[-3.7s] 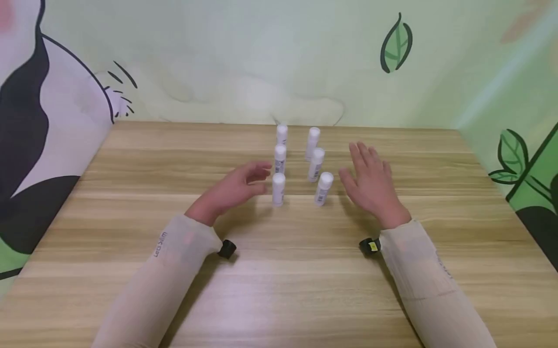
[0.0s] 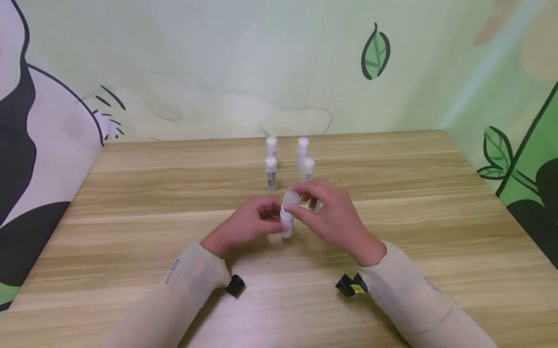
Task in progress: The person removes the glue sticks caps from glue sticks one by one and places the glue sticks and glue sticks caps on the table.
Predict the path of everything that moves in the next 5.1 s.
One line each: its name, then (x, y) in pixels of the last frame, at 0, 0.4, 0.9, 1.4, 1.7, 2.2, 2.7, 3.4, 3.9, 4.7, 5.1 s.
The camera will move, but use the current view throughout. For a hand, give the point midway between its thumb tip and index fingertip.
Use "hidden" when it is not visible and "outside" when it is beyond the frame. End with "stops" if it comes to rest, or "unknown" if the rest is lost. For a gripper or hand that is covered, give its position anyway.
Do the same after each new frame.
white glue stick: (287, 221) (283, 221) (270, 223) (273, 235) stops
translucent glue stick cap: (291, 199) (291, 200) (300, 211) (303, 235) (302, 241) stops
left hand: (287, 216) (284, 216) (271, 220) (274, 231) (276, 234) (277, 235) (276, 235) (275, 210) (297, 195) (312, 198) (311, 196)
right hand: (285, 199) (285, 201) (291, 209) (296, 234) (294, 238) stops

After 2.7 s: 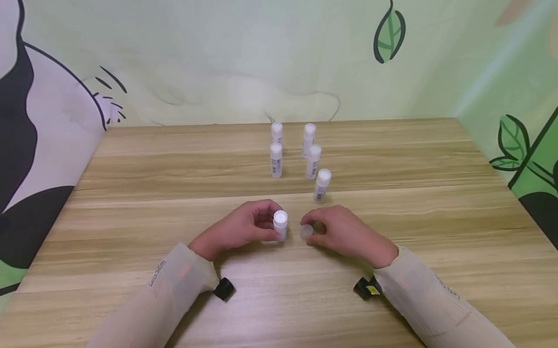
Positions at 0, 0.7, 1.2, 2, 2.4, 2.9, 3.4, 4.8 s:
white glue stick: (322, 188) (322, 188) (322, 188) (325, 185) (323, 184) (311, 180) (300, 176) (283, 179)
translucent glue stick cap: (324, 175) (324, 175) (324, 175) (324, 177) (322, 175) (311, 170) (300, 166) (291, 169)
left hand: (280, 225) (280, 199) (303, 185) (318, 188) (316, 186) (308, 181) (298, 177) (291, 181)
right hand: (298, 228) (298, 227) (298, 229) (300, 230) (300, 229) (306, 202) (309, 182) (283, 171)

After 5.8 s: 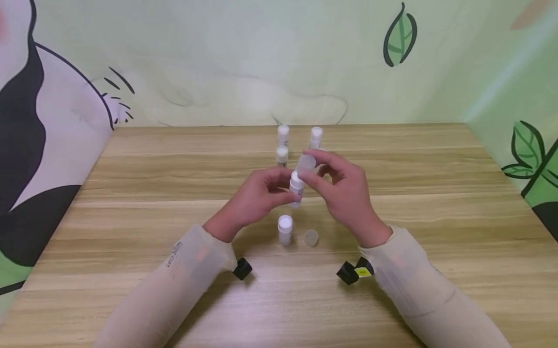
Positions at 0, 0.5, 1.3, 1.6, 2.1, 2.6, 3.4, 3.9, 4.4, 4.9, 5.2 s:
white glue stick: (296, 189) (290, 186) (263, 205) (262, 215) (263, 225) stops
translucent glue stick cap: (306, 164) (309, 169) (325, 209) (328, 226) (327, 234) stops
left hand: (298, 187) (291, 184) (265, 204) (263, 214) (265, 224) (265, 227) (266, 224) (264, 203) (265, 180) (273, 168) (280, 164)
right hand: (297, 165) (300, 168) (315, 209) (319, 223) (318, 231) (319, 233) (316, 233) (314, 213) (311, 200) (305, 200) (305, 194)

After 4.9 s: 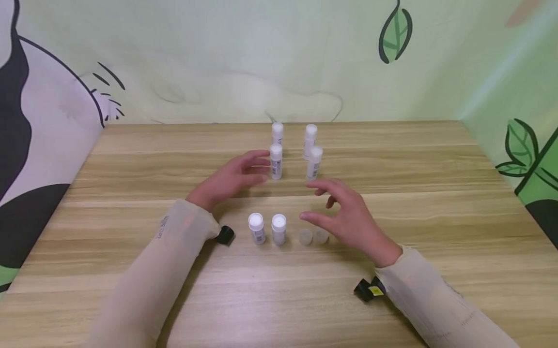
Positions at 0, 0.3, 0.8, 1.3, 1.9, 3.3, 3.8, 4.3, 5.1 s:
white glue stick: (276, 163) (276, 163) (276, 163) (277, 163) (272, 157) (286, 175) (281, 172) (278, 172) (246, 192)
translucent glue stick cap: (276, 150) (276, 150) (276, 150) (276, 150) (273, 142) (287, 157) (292, 149) (299, 151) (319, 198)
left hand: (268, 166) (275, 162) (276, 163) (277, 164) (273, 157) (288, 171) (281, 171) (277, 172) (248, 191)
right hand: (299, 199) (299, 193) (298, 190) (298, 190) (294, 172) (281, 160) (287, 153) (293, 153) (313, 196)

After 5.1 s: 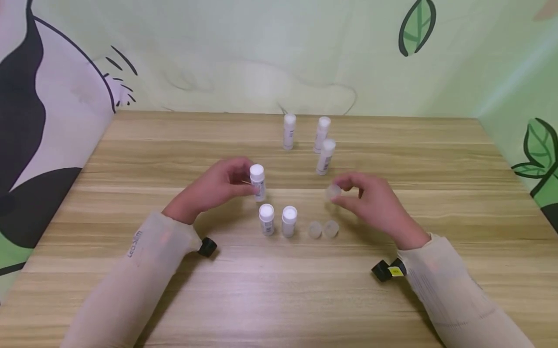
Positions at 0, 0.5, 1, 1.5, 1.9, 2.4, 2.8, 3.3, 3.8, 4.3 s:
white glue stick: (258, 184) (253, 194) stops
translucent glue stick cap: (333, 192) (337, 207) stops
left hand: (259, 183) (255, 193) (254, 194) (253, 193) (251, 173) (264, 151) (272, 143) (282, 136) (289, 135) (288, 135)
right hand: (325, 191) (329, 204) stops

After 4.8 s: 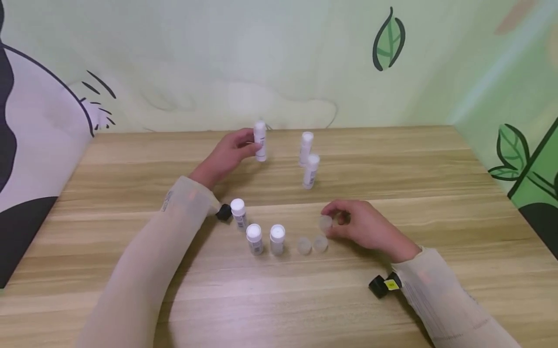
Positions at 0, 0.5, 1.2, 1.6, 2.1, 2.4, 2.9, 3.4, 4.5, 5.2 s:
white glue stick: (261, 143) (245, 137) (256, 156) (268, 180) (277, 193) (277, 192) (280, 197) (265, 179) (235, 177) (233, 180)
translucent glue stick cap: (260, 128) (243, 119) (256, 133) (269, 159) (278, 174) (279, 173) (290, 163) (297, 164) (328, 193) (329, 202)
left hand: (261, 144) (248, 138) (257, 157) (268, 179) (277, 192) (277, 192) (279, 198) (264, 179) (237, 178) (235, 182)
right hand: (318, 219) (315, 192) (285, 168) (275, 169) (271, 178) (271, 178) (282, 168) (288, 166) (319, 193) (321, 199)

